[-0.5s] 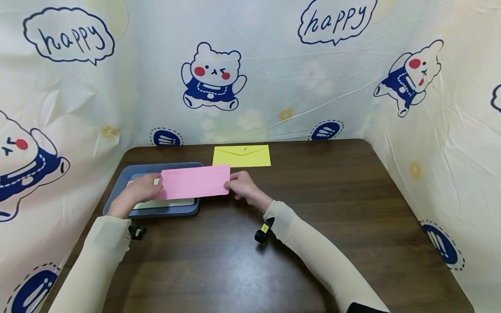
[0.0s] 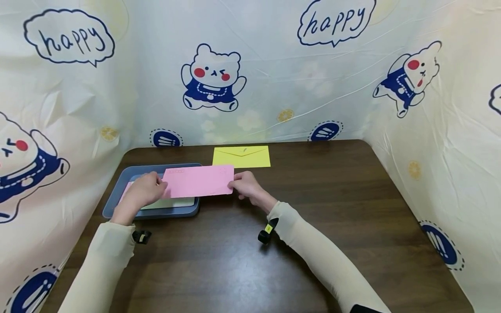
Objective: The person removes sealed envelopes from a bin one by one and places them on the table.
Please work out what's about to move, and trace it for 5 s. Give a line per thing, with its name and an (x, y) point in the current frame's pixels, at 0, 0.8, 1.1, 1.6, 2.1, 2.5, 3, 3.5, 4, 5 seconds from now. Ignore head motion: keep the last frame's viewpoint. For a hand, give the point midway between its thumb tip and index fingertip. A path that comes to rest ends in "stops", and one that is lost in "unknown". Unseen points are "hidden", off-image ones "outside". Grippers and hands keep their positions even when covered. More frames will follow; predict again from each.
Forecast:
pink envelope: (198, 182) (204, 181) (205, 182) (209, 181) (214, 181) (219, 182) (226, 182) (233, 180) (237, 180) (240, 183)
left hand: (158, 186) (191, 213) stops
right hand: (221, 186) (228, 186) (228, 187) (232, 187) (237, 186) (243, 187) (250, 189) (257, 189) (261, 188) (264, 189)

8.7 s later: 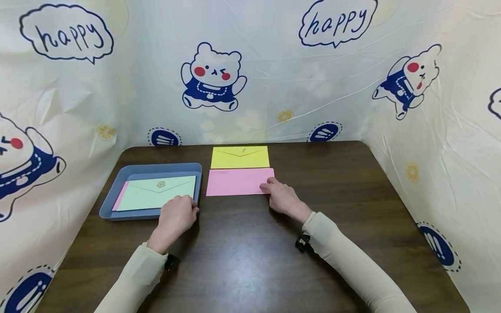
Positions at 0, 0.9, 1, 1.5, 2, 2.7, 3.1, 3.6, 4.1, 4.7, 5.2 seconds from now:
left hand: (188, 212) (188, 213) (188, 213) (188, 213) (188, 213) (188, 214) (187, 214) (188, 209) (179, 201) (161, 191) (146, 186)
right hand: (259, 192) (258, 192) (258, 192) (258, 192) (258, 191) (254, 190) (251, 188) (245, 185) (238, 181) (225, 173) (208, 173)

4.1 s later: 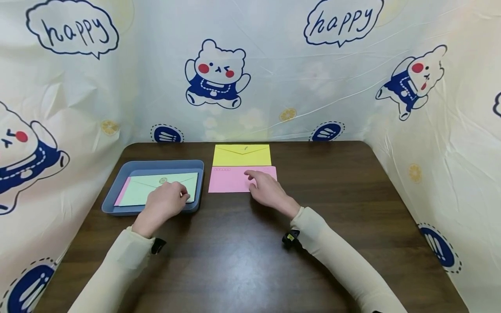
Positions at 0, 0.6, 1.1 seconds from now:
left hand: (181, 197) (163, 187) (149, 182)
right hand: (240, 179) (227, 170) (211, 170)

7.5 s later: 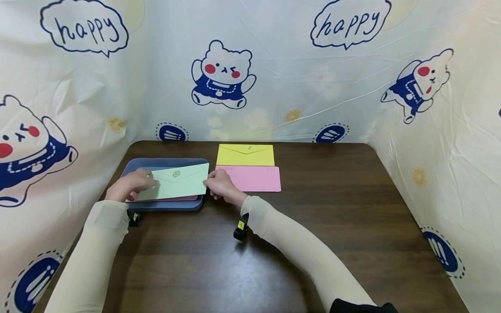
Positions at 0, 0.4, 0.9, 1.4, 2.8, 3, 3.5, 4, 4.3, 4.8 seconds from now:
mint green envelope: (175, 183) (176, 183) (179, 182) (180, 182) (189, 181) (190, 182) (193, 182) (198, 181) (200, 182) (205, 182)
left hand: (143, 178) (144, 180) (146, 181) (146, 179) (185, 192) (192, 201) (194, 207) stops
right hand: (197, 184) (199, 184) (201, 186) (204, 186) (213, 185) (214, 186) (217, 187) (224, 187) (229, 186) (229, 186)

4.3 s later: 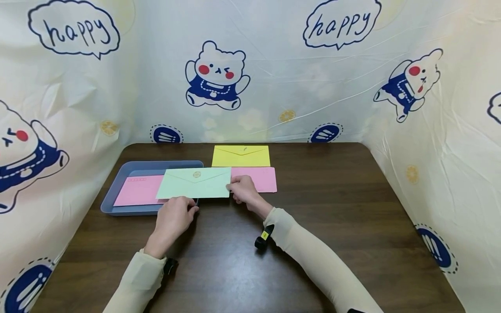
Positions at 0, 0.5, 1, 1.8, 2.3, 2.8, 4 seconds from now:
mint green envelope: (196, 183) (200, 183) (200, 182) (208, 184) (211, 186) (216, 185) (225, 185)
right hand: (224, 187) (225, 187) (227, 188) (235, 190) (236, 191) (242, 192) (251, 193)

